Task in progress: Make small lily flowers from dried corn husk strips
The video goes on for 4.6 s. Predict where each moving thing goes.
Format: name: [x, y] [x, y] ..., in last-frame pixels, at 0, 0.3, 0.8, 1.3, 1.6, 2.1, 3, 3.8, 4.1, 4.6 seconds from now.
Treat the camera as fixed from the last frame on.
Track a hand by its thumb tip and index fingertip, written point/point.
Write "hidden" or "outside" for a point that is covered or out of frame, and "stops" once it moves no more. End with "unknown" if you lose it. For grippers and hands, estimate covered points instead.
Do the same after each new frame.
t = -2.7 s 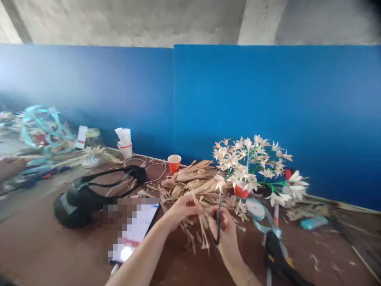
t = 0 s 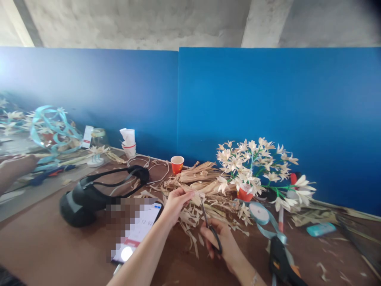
black-handled scissors: [208, 224] [208, 224] [208, 226] [208, 227] [209, 229] [209, 233] stops
pale dried corn husk piece: [194, 195] [194, 197] [192, 200] [191, 201] [190, 202] [189, 205] [192, 207] [192, 205] stops
left hand: [194, 193]/[194, 194] [195, 195]/[193, 197] [194, 196]/[192, 198] [193, 199]/[193, 201] [193, 200]/[193, 201] [192, 206]/[192, 207] [193, 206]/[193, 207] [193, 205]/[194, 205] [193, 204]/[193, 205] [193, 207]/[191, 202]
right hand: [201, 227]/[202, 231] [200, 227]/[203, 233] [201, 230]/[204, 235] [202, 234]/[206, 238] [203, 236]/[206, 239] [205, 244]/[209, 246] [205, 249]/[207, 249] [206, 249]/[207, 248] stops

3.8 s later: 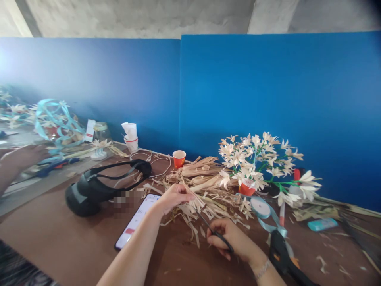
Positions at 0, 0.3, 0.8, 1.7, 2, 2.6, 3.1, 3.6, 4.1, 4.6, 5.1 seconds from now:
black-handled scissors: [210, 229] [210, 229] [211, 228] [211, 228] [211, 228] [212, 227] [214, 223] [214, 222] stops
pale dried corn husk piece: [194, 199] [194, 199] [193, 196] [194, 196] [195, 196] [195, 194] [198, 190] [201, 188] [202, 188] [201, 189] [192, 186]
left hand: [195, 198]/[195, 199] [195, 197]/[195, 198] [194, 201]/[193, 195] [194, 200]/[195, 196] [194, 199]/[195, 192] [195, 195]/[196, 192] [197, 191]/[197, 191] [200, 190]/[199, 190] [202, 191]/[200, 191] [203, 192]/[200, 192] [193, 186]/[194, 182]
right hand: [207, 240]/[209, 240] [206, 240]/[209, 239] [206, 238]/[209, 237] [207, 237]/[209, 238] [206, 237]/[209, 238] [207, 234]/[209, 235] [206, 229]/[211, 231] [206, 225]/[210, 226] [204, 223]/[209, 225] [204, 223]/[208, 225] [207, 226]/[210, 227]

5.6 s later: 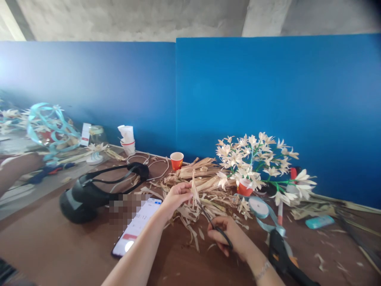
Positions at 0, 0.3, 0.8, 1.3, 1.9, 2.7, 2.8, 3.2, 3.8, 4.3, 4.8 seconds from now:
left hand: [194, 195]/[195, 189] [196, 196]/[196, 193] [196, 197]/[195, 199] [195, 197]/[195, 199] [197, 198]/[195, 198] [197, 197]/[196, 201] [197, 198]/[196, 201] [198, 198]/[195, 199] [196, 190]/[193, 192] [190, 184]/[188, 188] [194, 187]/[193, 192]
right hand: [207, 233]/[209, 234] [207, 233]/[209, 235] [206, 234]/[208, 234] [206, 234]/[209, 235] [206, 233]/[210, 235] [206, 234]/[210, 235] [206, 234]/[210, 236] [208, 225]/[211, 224] [203, 226]/[207, 226] [203, 224]/[207, 224] [200, 228]/[204, 228]

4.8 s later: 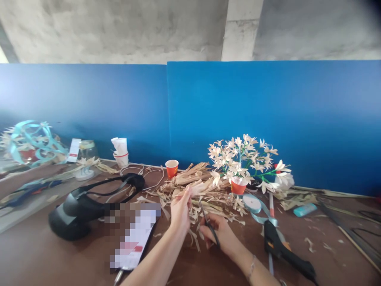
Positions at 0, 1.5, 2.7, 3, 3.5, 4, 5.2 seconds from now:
black-handled scissors: [207, 222] [214, 213] [218, 213] [218, 214] [207, 222] [208, 221] [209, 220]
pale dried corn husk piece: [196, 188] [201, 199] [204, 206] [203, 206] [196, 196] stops
left hand: [191, 189]/[190, 194] [204, 197]/[202, 198] [209, 207]/[207, 209] [207, 199]/[203, 205] [196, 188]/[197, 196] [198, 189]/[198, 197] [195, 187]/[198, 193]
right hand: [199, 228]/[203, 228] [205, 213]/[207, 215] [208, 213]/[210, 215] [207, 215]/[212, 216] [198, 225]/[201, 229] [200, 224]/[203, 228] [201, 221]/[207, 228]

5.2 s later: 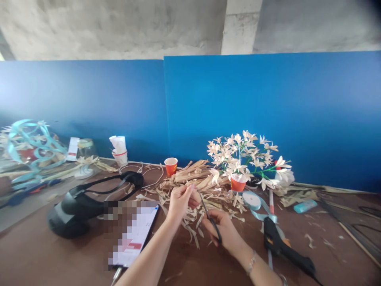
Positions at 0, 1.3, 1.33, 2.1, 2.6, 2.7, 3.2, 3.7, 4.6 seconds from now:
black-handled scissors: [208, 217] [210, 220] [210, 221] [211, 224] [209, 225] [209, 225] [209, 225] [210, 223] [211, 220]
right hand: [200, 219]/[206, 225] [204, 227]/[211, 234] [204, 228]/[211, 234] [206, 232]/[208, 233] [207, 233]/[207, 235] [207, 233]/[208, 236] [207, 231]/[210, 236] [206, 227]/[212, 235] [205, 223]/[207, 228]

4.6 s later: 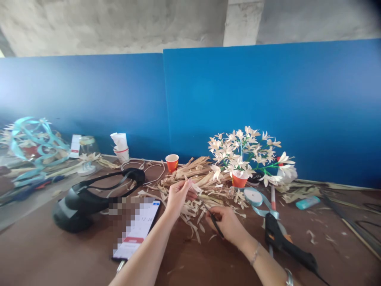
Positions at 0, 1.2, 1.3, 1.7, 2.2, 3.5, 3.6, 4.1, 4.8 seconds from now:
left hand: [192, 180]/[195, 183] [194, 181]/[199, 185] [194, 181]/[199, 185] [194, 181]/[199, 184] [195, 181]/[200, 188] [195, 185]/[196, 195] [196, 185]/[196, 196] [197, 187]/[198, 199] [189, 181]/[190, 186]
right hand: [206, 219]/[208, 223] [208, 217]/[210, 223] [208, 217]/[210, 223] [208, 217]/[208, 221] [206, 218]/[208, 222] [206, 222]/[209, 227] [207, 223]/[209, 227] [208, 224]/[210, 228] [214, 218]/[214, 215]

